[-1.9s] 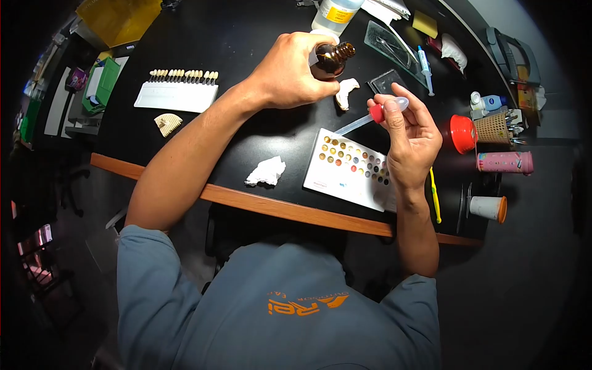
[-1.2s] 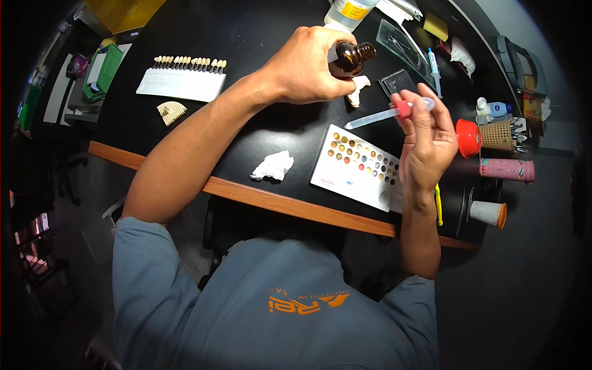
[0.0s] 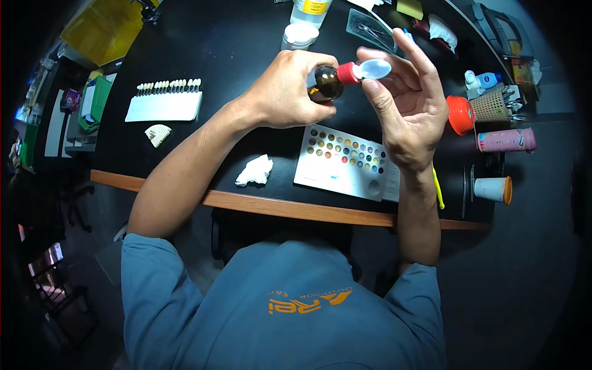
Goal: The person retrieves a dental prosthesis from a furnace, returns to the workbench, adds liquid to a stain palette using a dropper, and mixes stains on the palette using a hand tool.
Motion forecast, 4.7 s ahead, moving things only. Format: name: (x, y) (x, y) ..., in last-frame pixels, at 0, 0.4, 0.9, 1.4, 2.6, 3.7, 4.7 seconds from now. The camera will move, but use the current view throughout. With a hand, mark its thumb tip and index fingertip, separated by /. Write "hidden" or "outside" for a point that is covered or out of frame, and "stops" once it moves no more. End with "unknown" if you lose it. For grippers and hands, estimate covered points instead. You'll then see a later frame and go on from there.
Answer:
brown glass bottle: (325, 83) (333, 96) (332, 97) (335, 92) (240, 22) (247, 29) (247, 29)
plastic dropper with red cap: (352, 73) (361, 86) (359, 91) (359, 79) (246, 2) stops
blue mixing spatula: hidden hidden hidden hidden hidden (436, 191) (414, 198)
left hand: (326, 106)/(334, 81) (336, 119)/(339, 97) (334, 125)/(348, 88) (345, 109)/(345, 83) (263, 24)/(241, 14) (243, 5)/outside (384, 178)/(421, 164)
right hand: (367, 80)/(389, 36) (347, 91)/(377, 38) (358, 99)/(386, 37) (357, 93)/(376, 56) (504, 96)/(511, 97) (458, 197)/(457, 196) (413, 208)/(414, 191)

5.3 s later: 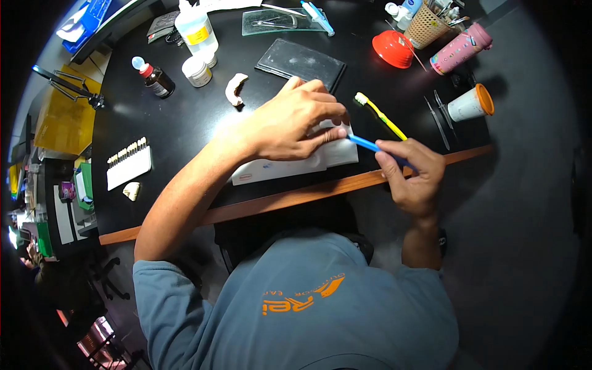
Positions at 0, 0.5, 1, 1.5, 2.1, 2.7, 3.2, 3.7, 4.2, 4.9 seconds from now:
blue mixing spatula: (385, 152) (326, 45) (256, 91) (254, 100) (252, 101) (254, 102) (245, 110) (245, 112) (246, 117) (249, 117)
left hand: (341, 136)/(338, 119) (208, 78)/(210, 92) (219, 170)/(217, 114) (219, 180)/(221, 124) (133, 87)/(131, 80) (135, 96)/(127, 82) (225, 177)/(221, 126) stops
right hand: (382, 152)/(381, 142) (306, 41)/(296, 44) (231, 102)/(240, 113) (230, 113)/(239, 118) (231, 112)/(240, 116) (228, 118)/(238, 122) (220, 128)/(228, 125) (221, 130)/(226, 127) (223, 135)/(228, 132) (227, 133)/(231, 131)

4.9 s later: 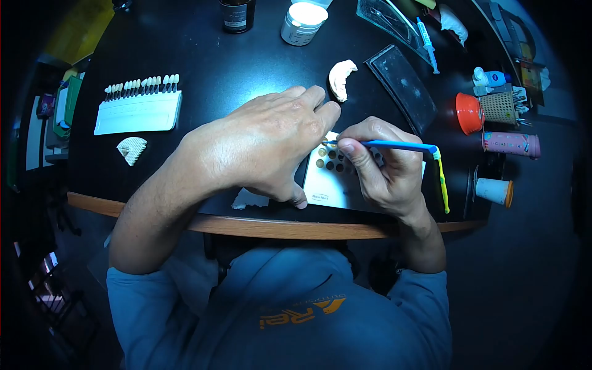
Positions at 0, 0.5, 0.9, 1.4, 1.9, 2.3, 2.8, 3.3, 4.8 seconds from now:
blue mixing spatula: (381, 144) (388, 149) (385, 148) (382, 151) (383, 151) (383, 149) (382, 153) (383, 148) (385, 167)
right hand: (338, 143)/(343, 143) (342, 147)/(346, 145) (342, 146)/(345, 145) (340, 149)/(345, 148) (341, 149)/(346, 148) (343, 148)/(346, 144) (339, 152)/(344, 152) (342, 146)/(345, 145) (355, 165)/(355, 157)

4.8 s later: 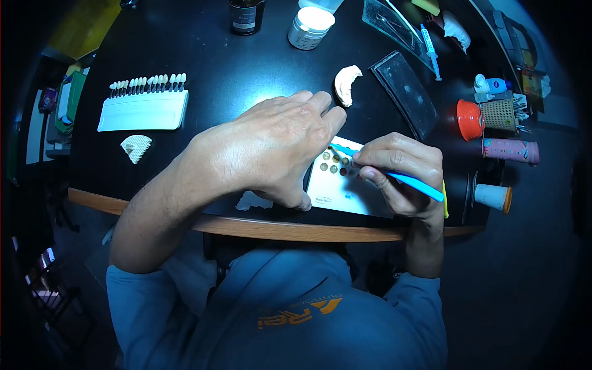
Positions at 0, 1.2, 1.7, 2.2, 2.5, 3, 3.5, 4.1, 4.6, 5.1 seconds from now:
blue mixing spatula: (388, 172) (386, 172) (397, 153) (396, 145) (399, 145) (393, 156) (384, 165) (384, 162) (385, 160) (382, 166)
right hand: (359, 170)/(360, 161) (361, 168)/(360, 163) (373, 147)/(367, 144) (374, 138)/(366, 141) (377, 137)/(370, 139) (364, 148)/(363, 147) (350, 158)/(351, 156) (347, 158)/(350, 154) (349, 155)/(351, 150) (345, 162)/(352, 164)

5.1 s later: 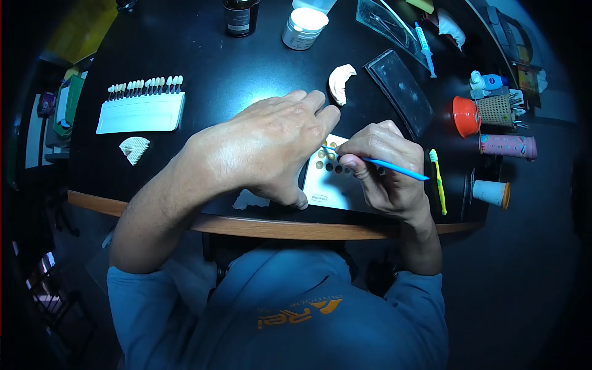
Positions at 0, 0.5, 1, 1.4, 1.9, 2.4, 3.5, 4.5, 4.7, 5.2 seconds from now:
blue mixing spatula: (376, 162) (375, 164) (377, 160) (376, 155) (381, 154) (384, 150) (381, 175) (454, 151) (485, 173) (446, 227)
left hand: (290, 190)/(314, 126) (291, 191)/(314, 127) (291, 192)/(315, 127) (293, 188)/(318, 123) (288, 187)/(312, 128) (290, 184)/(315, 125) (293, 185)/(315, 124) outside outside outside
right hand: (339, 159)/(347, 161) (339, 159)/(347, 158) (338, 159)/(347, 161) (338, 151)/(344, 153) (341, 150)/(345, 146) (347, 142)/(349, 141) (352, 175)/(355, 161) (440, 134)/(433, 134) (478, 158)/(470, 147) (448, 221)/(441, 210)

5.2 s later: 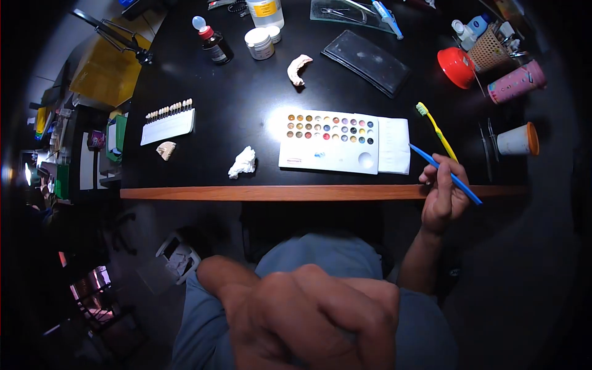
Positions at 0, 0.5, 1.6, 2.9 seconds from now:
blue mixing spatula: (447, 173) (444, 180) (443, 181) (321, 152)
left hand: outside (389, 363)/(394, 362) (360, 216)/(375, 199) (306, 172)/(272, 95)
right hand: (446, 165)/(434, 156) (442, 173)/(432, 163) (442, 175)/(438, 165) (312, 150)/(304, 136)

